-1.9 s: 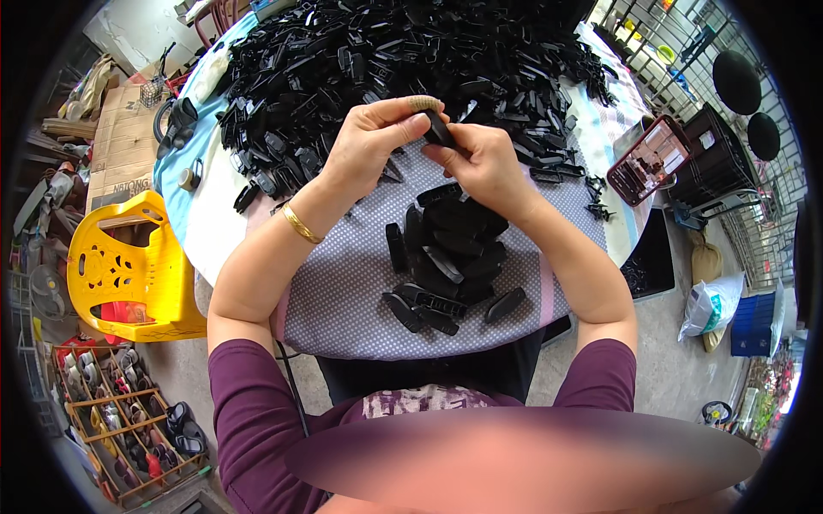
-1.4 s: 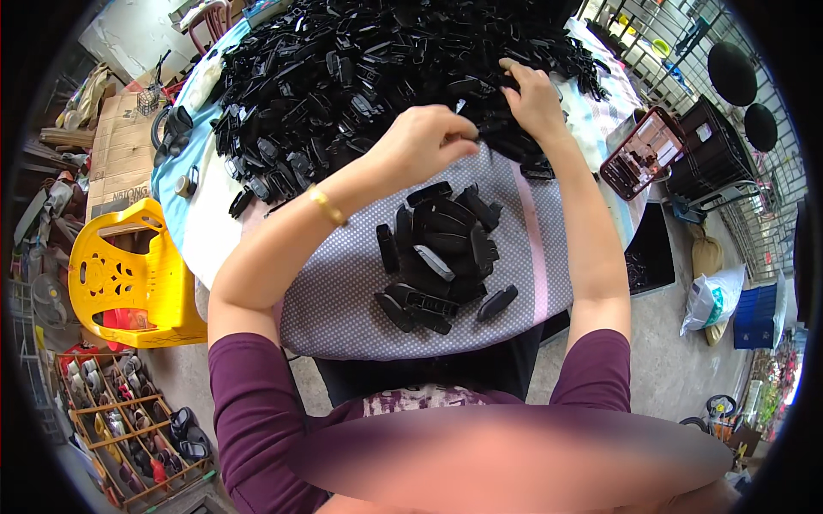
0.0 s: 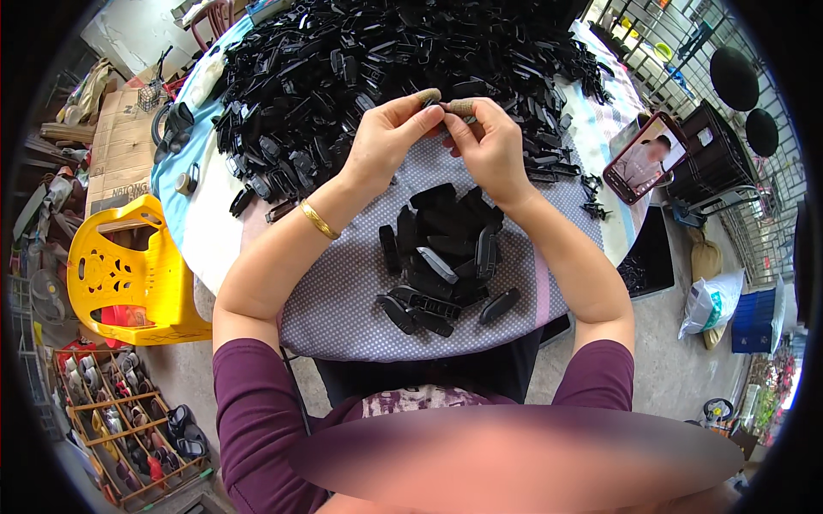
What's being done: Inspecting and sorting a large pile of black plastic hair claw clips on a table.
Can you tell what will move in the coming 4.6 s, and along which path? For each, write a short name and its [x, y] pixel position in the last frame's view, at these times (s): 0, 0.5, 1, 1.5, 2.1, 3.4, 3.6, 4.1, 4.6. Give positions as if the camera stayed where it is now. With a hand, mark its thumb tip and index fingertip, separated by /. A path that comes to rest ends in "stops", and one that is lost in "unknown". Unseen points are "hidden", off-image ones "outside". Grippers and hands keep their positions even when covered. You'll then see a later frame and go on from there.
black plastic hair claw clip: [440, 111] [443, 121] [465, 153] [438, 231] [438, 231] [438, 231] hidden hidden hidden
black plastic hair claw clip: hidden hidden hidden hidden [445, 102] [484, 202] [489, 218] [490, 225] [490, 225]
left hand: [431, 113]/[436, 95] [427, 109]/[440, 95] [465, 166]/[479, 125] [491, 148]/[494, 126] [440, 113]/[443, 93] [442, 116]/[451, 98] [473, 187]/[478, 170] [426, 133]/[430, 121] [441, 107]/[436, 88]
right hand: [445, 115]/[445, 109] [429, 141]/[427, 134] [520, 83]/[528, 69] [509, 87]/[521, 81] [452, 114]/[453, 89] [462, 130]/[453, 112] [488, 71]/[487, 53] [480, 71]/[480, 46] [459, 94]/[464, 63]

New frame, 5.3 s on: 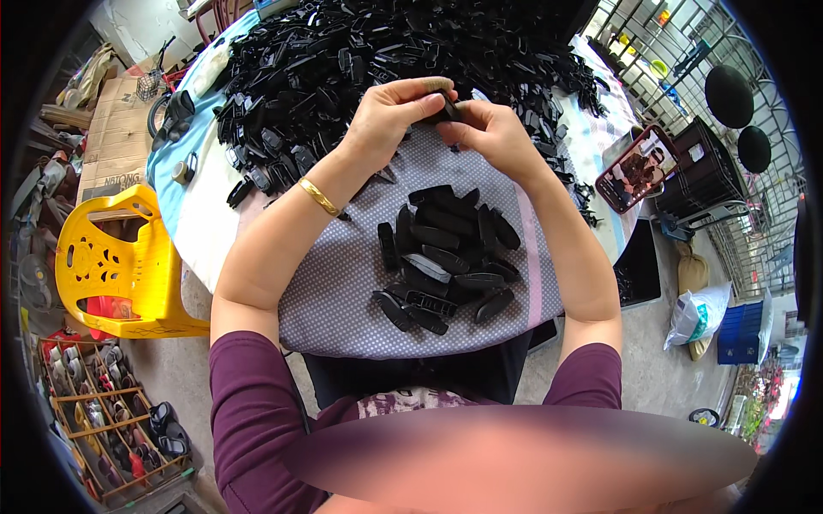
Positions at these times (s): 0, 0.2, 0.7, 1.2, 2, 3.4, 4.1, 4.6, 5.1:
black plastic hair claw clip: [446, 109] [447, 110] [453, 203] [453, 203] [453, 203] hidden hidden hidden hidden
black plastic hair claw clip: hidden hidden hidden [455, 126] [455, 116] [462, 154] hidden hidden hidden
left hand: [436, 97]/[445, 80] [437, 96]/[448, 82] [479, 161]/[485, 142] [444, 148]/[448, 128] [446, 119]/[447, 91] [469, 137]/[477, 116] [444, 118]/[451, 93] [458, 117]/[467, 90] [432, 111]/[453, 95]
right hand: [443, 126]/[448, 114] [440, 130]/[444, 124] [477, 82]/[484, 71] [484, 98]/[474, 92] [469, 115]/[456, 110] [477, 144]/[463, 129] [482, 94]/[485, 78] [495, 101]/[501, 89] [490, 102]/[497, 92]

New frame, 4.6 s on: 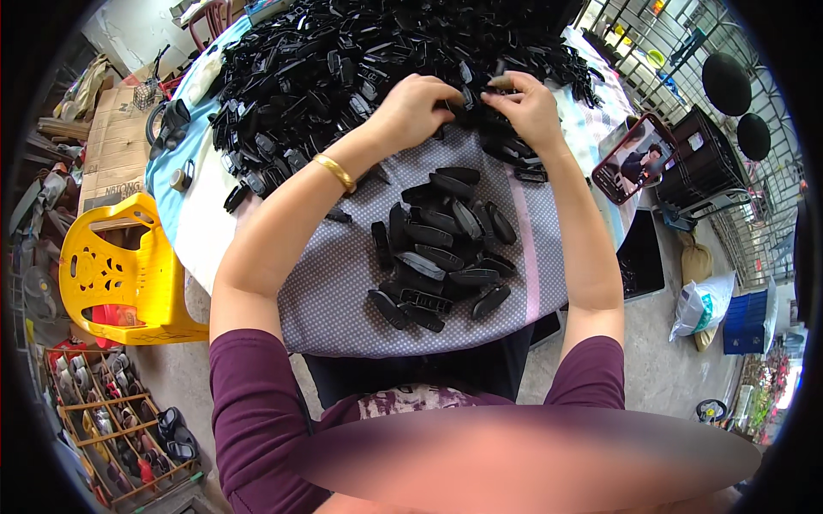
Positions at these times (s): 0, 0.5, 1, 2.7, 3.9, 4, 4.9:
black plastic hair claw clip: hidden hidden [426, 121] [427, 115] [448, 249] [449, 259] [449, 259]
black plastic hair claw clip: hidden hidden hidden hidden [500, 153] [491, 150] [440, 118]
left hand: [448, 114]/[456, 86] [422, 109]/[441, 92] [414, 127]/[423, 113] [411, 110]/[408, 87] [461, 259]/[491, 229] [459, 208]/[472, 182] [427, 131]/[430, 111]
right hand: [485, 96]/[490, 84] [480, 98]/[486, 87] [463, 95]/[460, 87] [430, 137]/[432, 103] [516, 171]/[514, 150] [493, 164]/[490, 144] [466, 111]/[461, 105]

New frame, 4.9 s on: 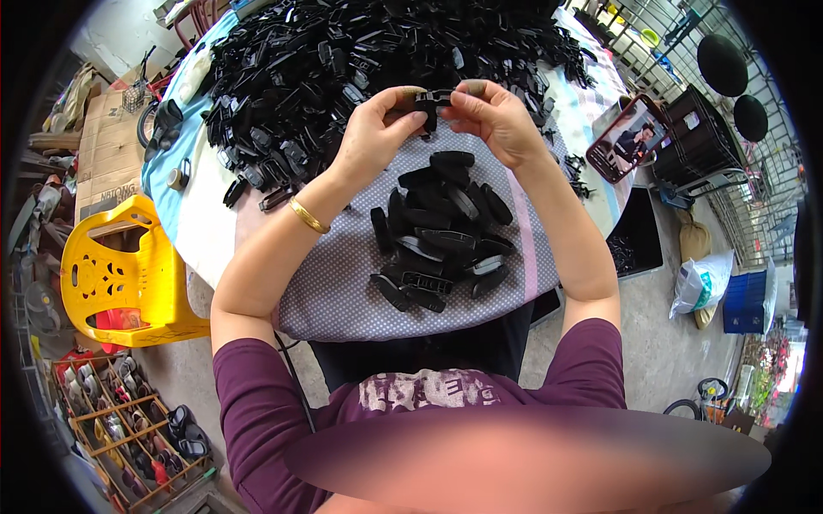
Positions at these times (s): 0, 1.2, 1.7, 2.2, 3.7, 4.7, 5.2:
black plastic hair claw clip: [432, 103] [430, 117] [450, 171] [467, 222] [467, 222] hidden hidden
black plastic hair claw clip: hidden hidden hidden hidden [434, 109] [462, 223] [462, 223]
left hand: [420, 116]/[422, 96] [417, 110]/[430, 94] [465, 227]/[487, 199] [441, 111]/[434, 97] [424, 102]/[432, 83] [461, 146]/[473, 127] [470, 119]/[465, 114]
right hand: [458, 95]/[453, 89] [424, 136]/[423, 113] [538, 151]/[541, 135] [478, 108]/[490, 98] [432, 128]/[436, 114] [485, 138]/[488, 126] [497, 131]/[492, 125]

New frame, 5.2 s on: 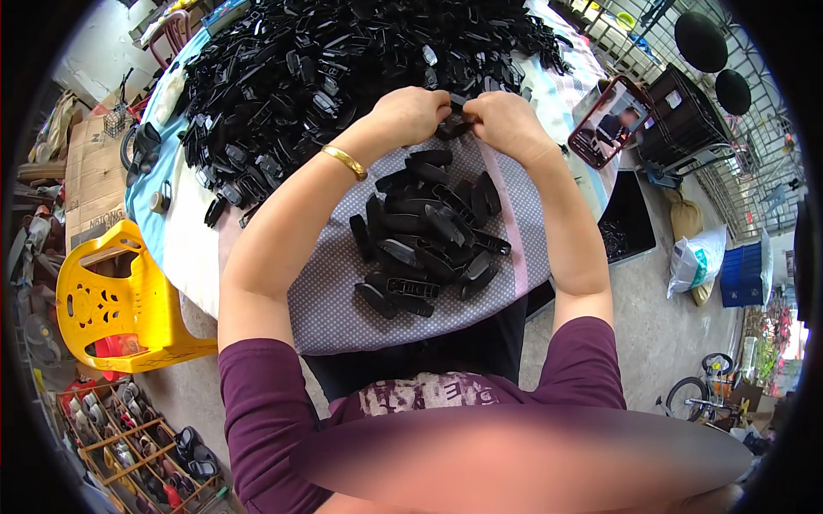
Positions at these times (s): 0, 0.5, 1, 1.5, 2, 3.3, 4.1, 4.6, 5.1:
black plastic hair claw clip: hidden hidden [396, 117] [395, 115] [400, 122] [444, 228] stops
black plastic hair claw clip: hidden hidden hidden hidden hidden [420, 129] [391, 118] [396, 126] [393, 128]
left hand: [447, 117]/[442, 112] [402, 112]/[405, 85] [390, 122]/[389, 105] [391, 122]/[392, 101] [389, 118]/[399, 96] [339, 168]/[338, 156] [380, 120]/[380, 96] [388, 122]/[391, 93] [390, 135]/[400, 102]
right hand: [475, 126]/[470, 121] [434, 129]/[449, 124] [420, 124]/[419, 95] [409, 130]/[407, 107] [398, 147]/[401, 127] [417, 139]/[409, 119] [401, 134]/[397, 107] [393, 139]/[400, 107] [395, 155]/[387, 133]

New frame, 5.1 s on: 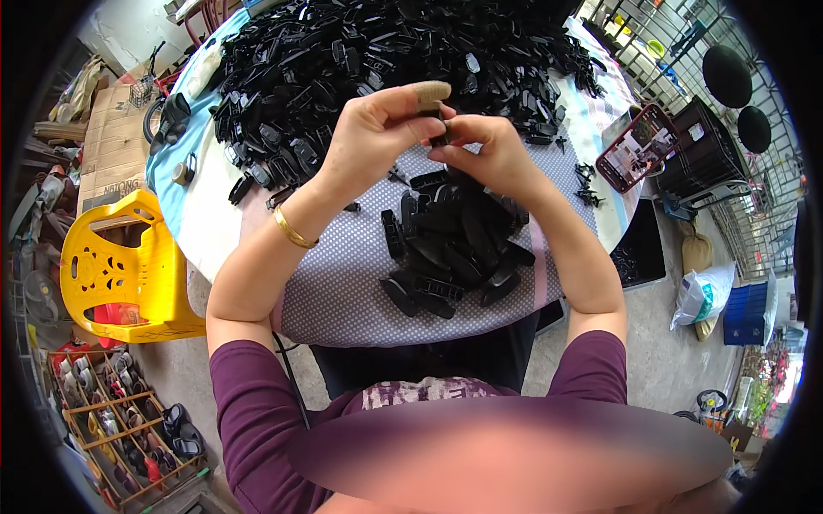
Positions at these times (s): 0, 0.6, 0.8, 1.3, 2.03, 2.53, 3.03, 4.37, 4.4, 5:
black plastic hair claw clip: hidden hidden hidden [420, 129] [423, 114] [423, 109] [427, 114] hidden hidden hidden
left hand: [436, 134]/[449, 104] [379, 182]/[381, 168] [367, 157]/[372, 148] [415, 140]/[415, 116] [414, 117]/[419, 99] [415, 116]/[414, 93] [414, 107]/[419, 87] [399, 162]/[397, 105] [402, 159]/[400, 102] [417, 164]/[425, 111]
right hand: [435, 156]/[428, 133] [385, 137]/[388, 126] [391, 138]/[392, 126] [435, 126]/[421, 105] [431, 125]/[429, 94] [430, 128]/[431, 99] [425, 129]/[432, 100] [443, 188]/[422, 186] [435, 179]/[420, 178] [437, 157]/[449, 149]

